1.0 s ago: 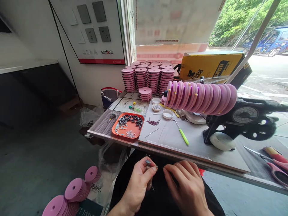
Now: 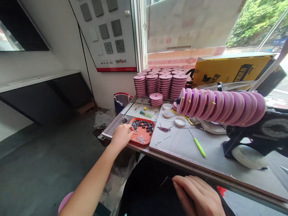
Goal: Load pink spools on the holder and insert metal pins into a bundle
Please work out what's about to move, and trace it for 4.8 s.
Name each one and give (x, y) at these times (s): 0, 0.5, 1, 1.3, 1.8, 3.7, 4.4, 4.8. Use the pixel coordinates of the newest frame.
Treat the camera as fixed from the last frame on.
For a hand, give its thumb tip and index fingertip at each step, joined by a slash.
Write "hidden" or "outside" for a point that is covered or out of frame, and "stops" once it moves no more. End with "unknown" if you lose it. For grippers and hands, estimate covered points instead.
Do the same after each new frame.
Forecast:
bundle of metal pins with blue tips: (150, 161) (146, 156) (143, 150) (147, 161) (147, 162) (149, 167) (152, 162) (154, 166)
left hand: (131, 132)/(134, 133) (134, 132)/(136, 133) (155, 154)/(150, 157) (164, 170)/(156, 168) (164, 170)/(155, 170) (163, 172)/(163, 176) (167, 166)/(163, 170) (171, 171)/(167, 176)
right hand: (179, 183)/(174, 183) (177, 184)/(171, 182) (175, 183)/(172, 189) (174, 183)/(173, 194) (172, 184)/(173, 196) unknown

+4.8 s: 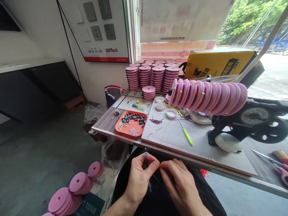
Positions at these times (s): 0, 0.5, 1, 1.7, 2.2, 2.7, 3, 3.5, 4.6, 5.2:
bundle of metal pins with blue tips: (145, 157) (149, 158) (147, 157) (147, 157) (148, 165) (129, 145) (146, 156) (148, 159) (149, 166) (133, 152)
left hand: (160, 160)/(156, 166) (155, 158)/(152, 164) (155, 157)/(151, 163) (153, 159)/(151, 164) (157, 164)/(158, 169) (137, 143)/(136, 149) (152, 156)/(148, 162) (154, 158)/(149, 164) (156, 163)/(157, 168) (137, 142)/(138, 149)
right hand: (165, 169)/(162, 173) (168, 169)/(165, 174) (165, 172)/(163, 177) (164, 170)/(163, 177) (166, 167)/(164, 169) (165, 171)/(162, 179) (164, 167)/(161, 172) (161, 170)/(158, 175) (165, 163)/(164, 169) (163, 171)/(161, 179)

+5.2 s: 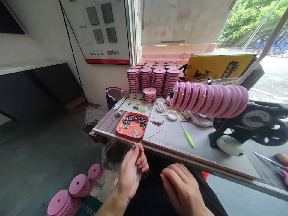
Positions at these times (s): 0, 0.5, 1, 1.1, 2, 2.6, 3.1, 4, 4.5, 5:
bundle of metal pins with blue tips: (135, 154) (148, 157) (152, 159) (151, 159) (150, 164) (143, 149) (152, 155) (154, 168) (148, 166) (143, 165)
left hand: (139, 144)/(140, 150) (154, 157)/(151, 163) (155, 160)/(154, 166) (154, 160)/(154, 166) (159, 163)/(160, 166) (147, 147)/(146, 151) (159, 157)/(155, 163) (160, 167)/(164, 170) (112, 146)/(115, 157) (155, 175)/(157, 170)
right hand: (166, 172)/(163, 181) (169, 169)/(165, 174) (167, 170)/(163, 176) (167, 170)/(163, 175) (168, 166)/(166, 163) (179, 164)/(176, 170) (171, 167)/(167, 170) (168, 169)/(165, 160) unknown

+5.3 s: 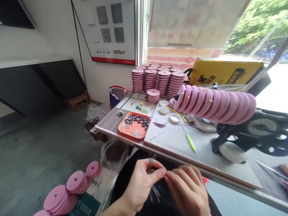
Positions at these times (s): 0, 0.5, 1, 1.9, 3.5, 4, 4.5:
bundle of metal pins with blue tips: (152, 163) (150, 167) (163, 142) (184, 154) hidden hidden (128, 143)
left hand: (168, 169)/(163, 171) (164, 180)/(153, 181) (185, 149)/(180, 135) (198, 157)/(188, 164) unknown
right hand: (170, 175)/(166, 176) (201, 159)/(191, 157) (218, 150)/(205, 145) (227, 132)/(220, 132) unknown

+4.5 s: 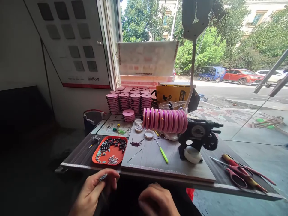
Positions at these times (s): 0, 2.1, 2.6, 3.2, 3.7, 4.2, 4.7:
bundle of metal pins with blue tips: (104, 178) hidden (117, 158) hidden hidden (125, 202) (127, 206)
single thin metal pin: hidden hidden (140, 193) (140, 203) (140, 211) (141, 211) (142, 212)
left hand: (112, 179)/(117, 177) (120, 152)/(121, 153) (120, 158)/(122, 159) outside outside (135, 210)/(133, 209) (138, 211)/(137, 210)

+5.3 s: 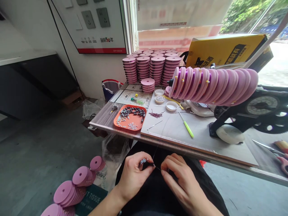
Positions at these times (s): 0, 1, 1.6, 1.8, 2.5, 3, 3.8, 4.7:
bundle of metal pins with blue tips: (144, 162) (144, 164) (156, 166) (158, 163) (150, 154) (150, 155) (154, 158) (123, 140)
left hand: (152, 166)/(152, 166) (150, 164)/(152, 166) (159, 165)/(162, 169) (161, 166)/(164, 170) (160, 154)/(156, 159) (159, 156)/(154, 162) (155, 160)/(158, 165) (137, 138)/(134, 148)
right hand: (164, 168)/(166, 179) (164, 169)/(166, 178) (167, 164)/(160, 163) (168, 164)/(164, 160) (168, 163)/(167, 170) (171, 162)/(167, 166) (168, 160)/(165, 163) (167, 169)/(167, 181)

